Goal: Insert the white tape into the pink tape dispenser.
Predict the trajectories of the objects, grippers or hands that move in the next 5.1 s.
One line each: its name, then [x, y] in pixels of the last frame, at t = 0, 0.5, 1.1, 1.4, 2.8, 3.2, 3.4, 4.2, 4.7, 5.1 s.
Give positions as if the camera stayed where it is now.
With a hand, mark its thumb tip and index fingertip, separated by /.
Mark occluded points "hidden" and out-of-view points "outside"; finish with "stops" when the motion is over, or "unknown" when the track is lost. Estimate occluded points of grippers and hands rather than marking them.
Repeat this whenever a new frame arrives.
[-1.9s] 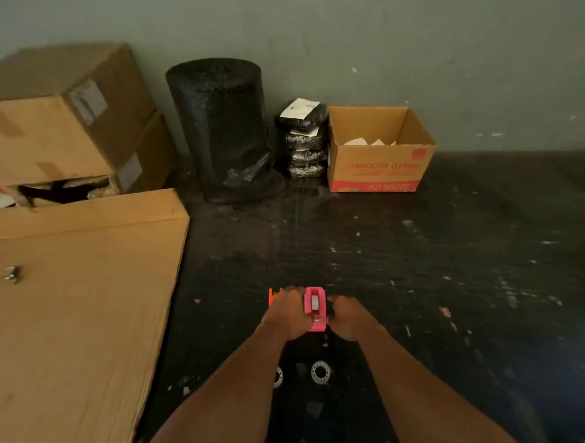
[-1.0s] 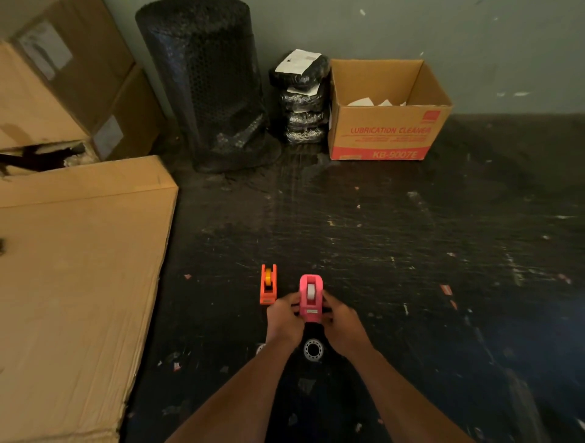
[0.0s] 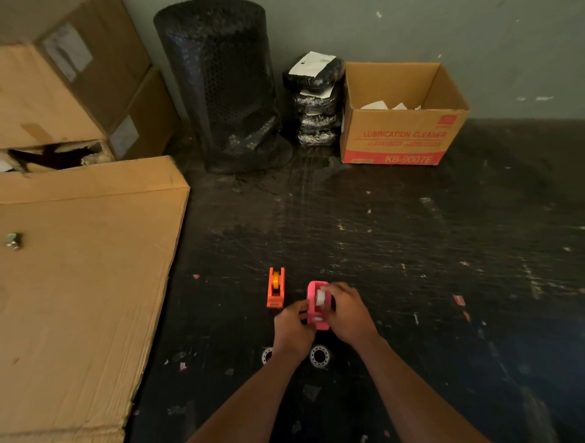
thin white tape roll: [321, 298] [323, 289] [324, 289] [342, 308] [348, 339] stops
white tape roll: [320, 356] [320, 356] [320, 356] [320, 356] [333, 275] [331, 270] [331, 270] [329, 287] [318, 298] [320, 297]
left hand: [312, 325]/[314, 304] [317, 290]/[320, 278] [314, 295]/[317, 279] [315, 291]/[313, 279] [320, 285]/[318, 271] [323, 279]/[324, 267] [322, 281]/[323, 267] [318, 319]/[301, 282] [322, 326]/[316, 296] [317, 323]/[310, 293]
right hand: [323, 305]/[323, 284] [324, 298]/[322, 274] [328, 296]/[324, 285] [342, 312]/[346, 297] [332, 289]/[334, 262] [330, 287]/[331, 259] [332, 286]/[331, 257] [326, 299]/[326, 275] [322, 304]/[317, 284] [321, 302]/[318, 285]

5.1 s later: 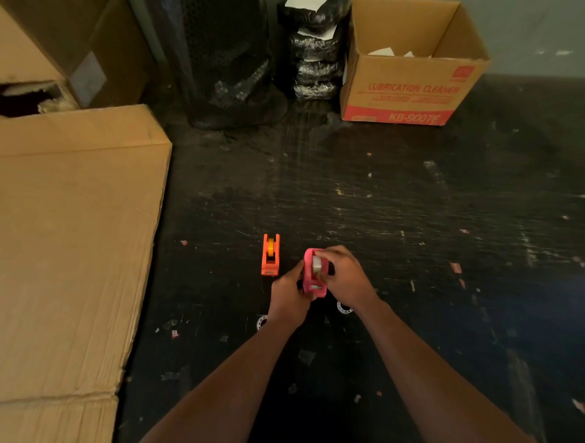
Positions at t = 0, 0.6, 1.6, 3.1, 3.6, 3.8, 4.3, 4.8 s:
left hand: [314, 291]/[307, 261] [313, 274]/[313, 261] [313, 267]/[317, 260] [316, 278]/[313, 272] [317, 275]/[313, 269] [318, 274]/[311, 264] stops
right hand: [319, 270]/[315, 253] [327, 270]/[320, 256] [324, 266]/[321, 257] [327, 268]/[323, 250] [322, 283]/[317, 253] [315, 284]/[315, 257] [322, 275]/[317, 257] [320, 273]/[317, 247]

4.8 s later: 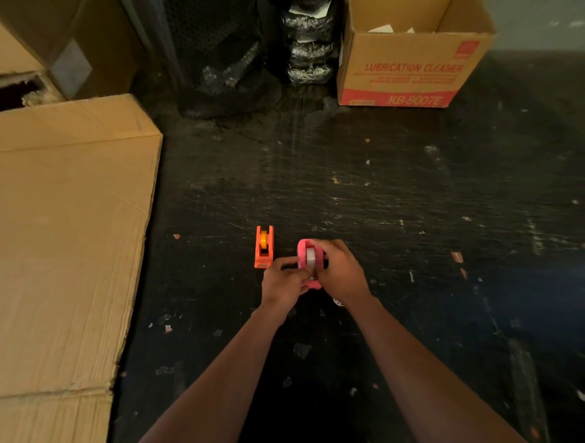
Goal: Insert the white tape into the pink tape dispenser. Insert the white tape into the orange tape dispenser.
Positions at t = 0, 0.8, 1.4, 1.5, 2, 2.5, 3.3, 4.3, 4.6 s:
pink tape dispenser: [310, 263] [309, 262] [310, 260] [310, 260] [309, 259] [309, 259] [310, 259] [311, 223] [312, 231]
white tape roll: [311, 257] [311, 259] [312, 254] [312, 253] [310, 254] [310, 252] [310, 252] [312, 219] [313, 225]
left hand: [311, 270]/[303, 258] [312, 279]/[298, 266] [312, 276]/[298, 261] [312, 275]/[297, 260] [311, 277]/[298, 262] [314, 273]/[303, 262] [291, 270]/[298, 256] [268, 238]/[271, 226] [251, 255]/[258, 245]
right hand: [315, 266]/[311, 239] [322, 271]/[316, 235] [316, 265]/[312, 242] [314, 267]/[311, 241] [317, 257]/[313, 243] [316, 259]/[311, 239] [325, 261]/[322, 237] [306, 239]/[298, 223] [275, 260]/[265, 250]

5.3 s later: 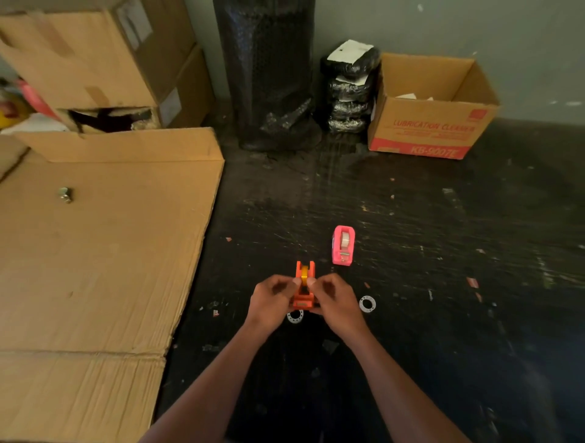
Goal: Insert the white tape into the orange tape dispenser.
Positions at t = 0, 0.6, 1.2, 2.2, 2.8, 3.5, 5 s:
orange tape dispenser body: [304, 285] [303, 294] [308, 297] [317, 290] [322, 290] [319, 276] [313, 270]
orange tape dispenser side piece: [297, 283] [273, 294] [254, 291] [251, 302] stops
white tape roll: [295, 315] [295, 315] [295, 315] [295, 315] [296, 314] [297, 263] [311, 257]
yellow tape roll: [304, 274] [301, 284] [305, 287] [287, 288] stops
left hand: [296, 280]/[299, 283] [275, 290]/[272, 277] [269, 287]/[258, 277] [286, 293]/[292, 278] [296, 321]/[300, 300] [292, 258]/[296, 253] [305, 252]/[312, 249]
right hand: [309, 278]/[310, 285] [305, 291]/[305, 282] [310, 292]/[310, 285] [320, 285]/[320, 278] [325, 285]/[326, 278] [324, 272]/[322, 263] [318, 266]/[318, 248]

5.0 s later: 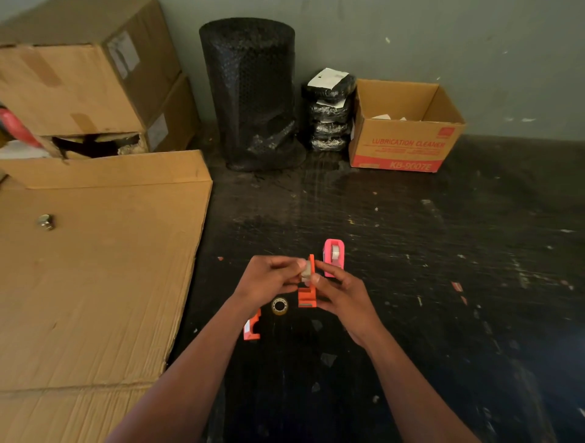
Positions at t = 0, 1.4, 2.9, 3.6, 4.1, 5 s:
orange tape dispenser side piece: [251, 326] [295, 279] [293, 275] [294, 277] [297, 288] [296, 287]
left hand: [300, 265]/[307, 262] [295, 272]/[293, 255] [290, 274]/[294, 266] [290, 277]/[295, 269] [293, 291]/[295, 282] [302, 285]/[300, 280]
right hand: [313, 278]/[312, 260] [320, 278]/[315, 267] [311, 276]/[309, 265] [309, 276]/[306, 268] [311, 291]/[301, 281] [311, 293]/[306, 268]

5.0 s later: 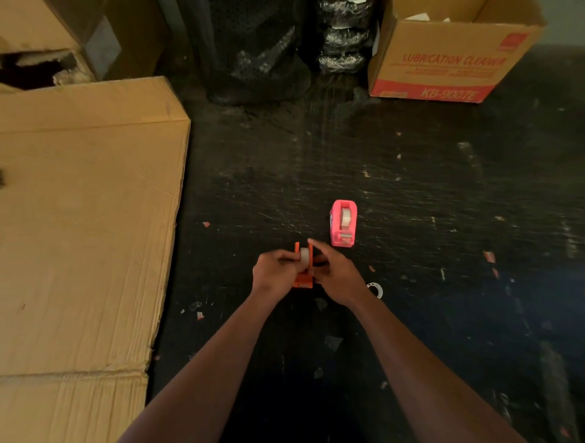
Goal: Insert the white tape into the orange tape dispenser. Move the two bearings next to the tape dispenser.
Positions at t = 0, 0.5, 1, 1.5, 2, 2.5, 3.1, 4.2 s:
orange tape dispenser body: [304, 266] [304, 265] [303, 265] [304, 264] [302, 242] [305, 226] stops
orange tape dispenser side piece: [297, 264] [296, 263] [296, 264] [296, 263] [295, 242] [299, 225] stops
thin white tape roll: [374, 291] [374, 291] [374, 291] [374, 291] [374, 291] [374, 291] hidden [292, 275]
white tape roll: [304, 256] [304, 257] [303, 255] [305, 255] [302, 233] [305, 218] stops
yellow tape roll: [279, 283] [279, 283] [279, 283] [279, 283] [279, 283] [279, 283] [279, 282] [249, 267]
left hand: [304, 262]/[301, 255] [311, 272]/[297, 265] [304, 292]/[293, 276] [285, 265]/[288, 248] [287, 247]/[293, 228] [290, 230]/[292, 214] [288, 295]/[281, 268] [250, 277]/[247, 257]
right hand: [314, 269]/[309, 238] [315, 268]/[311, 237] [313, 268]/[310, 235] [313, 269]/[313, 246] [312, 246]/[305, 238] [318, 230]/[314, 219] [355, 292]/[355, 266] [288, 285]/[286, 265]

